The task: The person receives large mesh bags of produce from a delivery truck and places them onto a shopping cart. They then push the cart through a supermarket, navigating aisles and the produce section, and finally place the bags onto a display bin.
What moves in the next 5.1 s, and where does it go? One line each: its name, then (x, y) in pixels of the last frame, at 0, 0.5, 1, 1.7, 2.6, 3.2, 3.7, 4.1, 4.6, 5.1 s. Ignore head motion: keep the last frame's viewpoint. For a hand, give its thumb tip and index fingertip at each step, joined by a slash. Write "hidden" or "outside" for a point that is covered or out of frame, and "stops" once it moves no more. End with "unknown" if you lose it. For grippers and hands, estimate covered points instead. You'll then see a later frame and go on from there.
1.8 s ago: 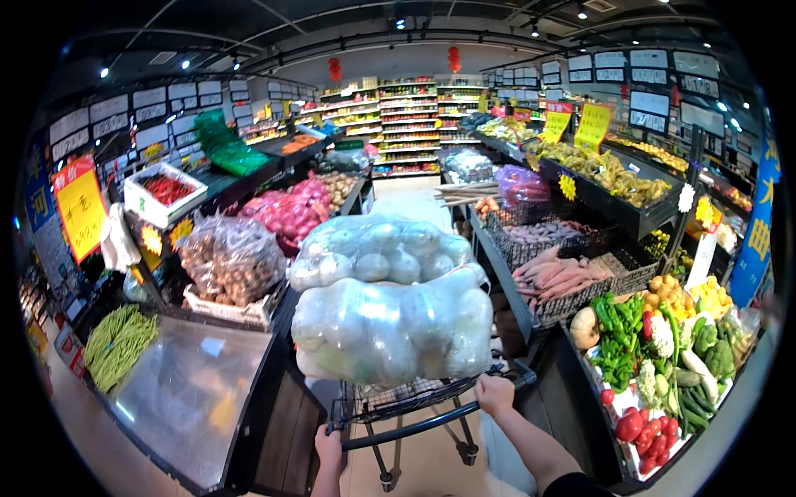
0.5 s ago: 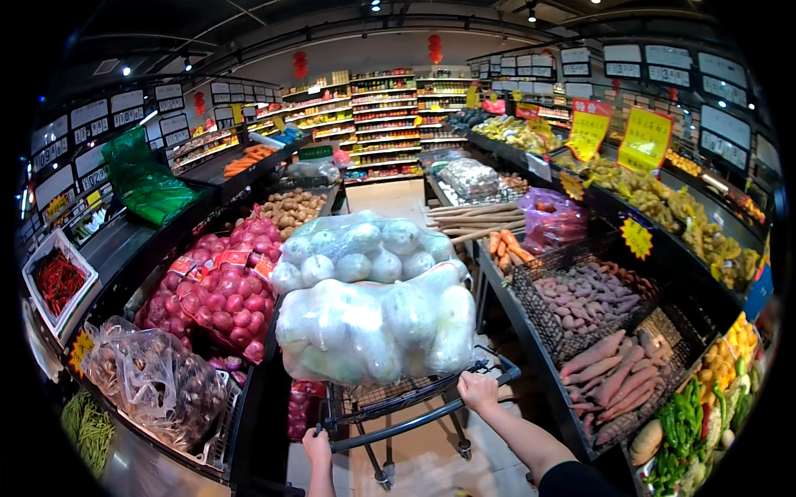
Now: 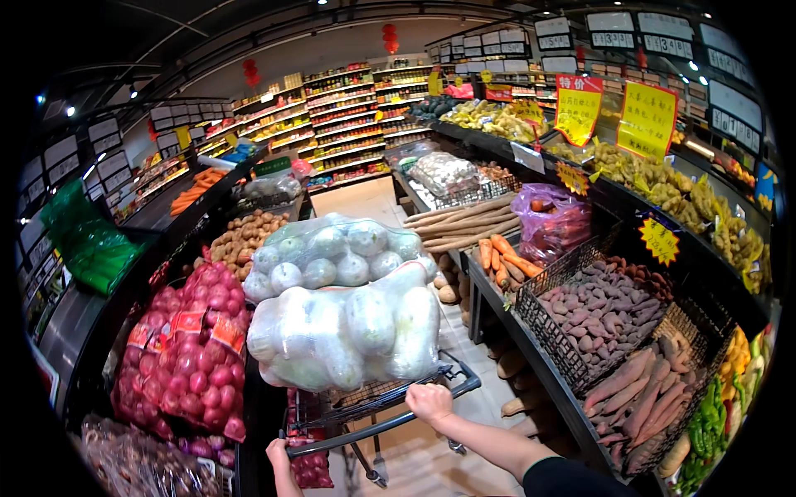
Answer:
black shopping cart: (363, 400) (327, 352) (338, 329) (354, 337) (353, 324) stops
long brown yam: hidden hidden hidden hidden (469, 205) (467, 212) (467, 225) (469, 220) (468, 223) (467, 227)
left hand: (286, 438)/(289, 438) (248, 377)/(249, 376) (278, 365)/(278, 367) (256, 374)/(259, 379) (287, 389)/(278, 398) (307, 384)/(294, 397) (313, 359)/(299, 371) stops
right hand: (413, 390)/(418, 396) (348, 355)/(354, 360) (380, 328)/(385, 332) (358, 348)/(359, 344) (455, 257)/(455, 260) (421, 235)/(419, 227) (418, 241)/(416, 240) (430, 237)/(427, 236) (429, 236)/(424, 236) (419, 241)/(418, 242)

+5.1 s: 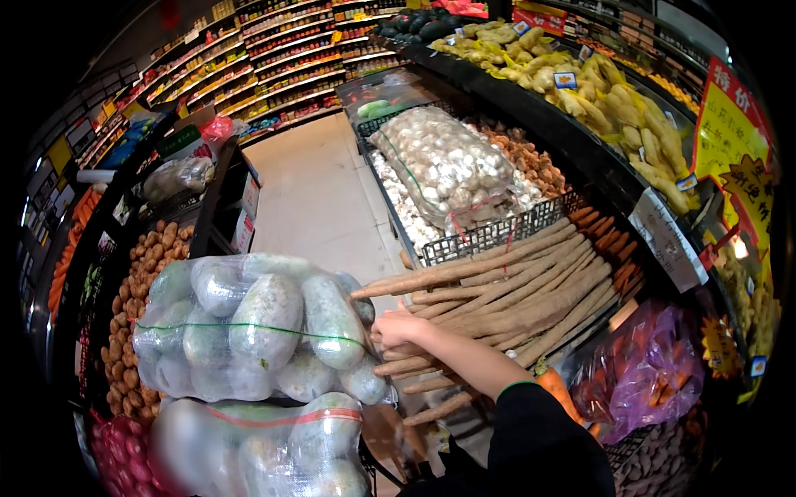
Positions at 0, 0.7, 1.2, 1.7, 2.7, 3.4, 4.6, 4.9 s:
black shopping cart: outside outside outside outside outside hidden (302, 496) outside
long brown yam: (466, 270) (466, 270) (468, 262) (468, 262) (468, 262) (466, 261) (487, 277) (487, 277)
long brown yam: (479, 311) (488, 300) (494, 288) stops
right hand: (384, 345)/(381, 339) (385, 293)/(381, 285) (419, 330)/(415, 312) (417, 375)/(410, 364) (432, 386)/(436, 385) (398, 284)/(396, 273) outside/(423, 493) outside

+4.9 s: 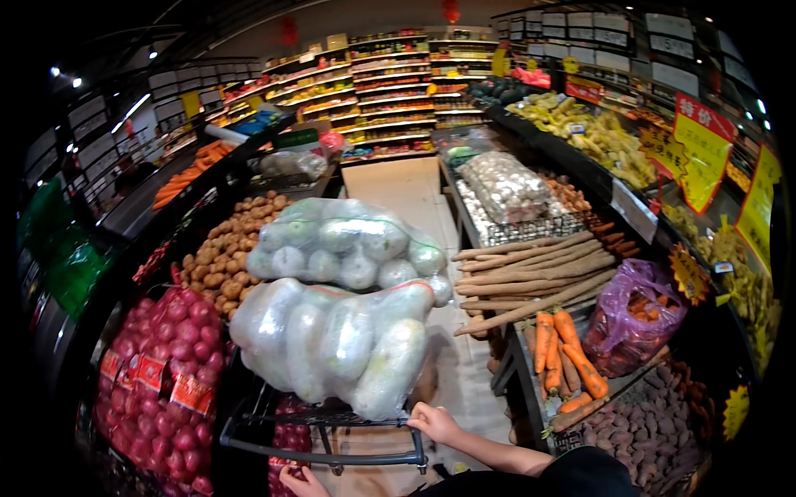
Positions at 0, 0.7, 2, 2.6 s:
black shopping cart: (326, 416) (328, 406) (331, 385) (331, 385)
left hand: (303, 462)/(290, 460) (269, 423)/(269, 425) (260, 430)/(244, 424) unknown
right hand: (415, 423)/(416, 417) (376, 443)/(377, 441) (396, 426)/(397, 414) outside

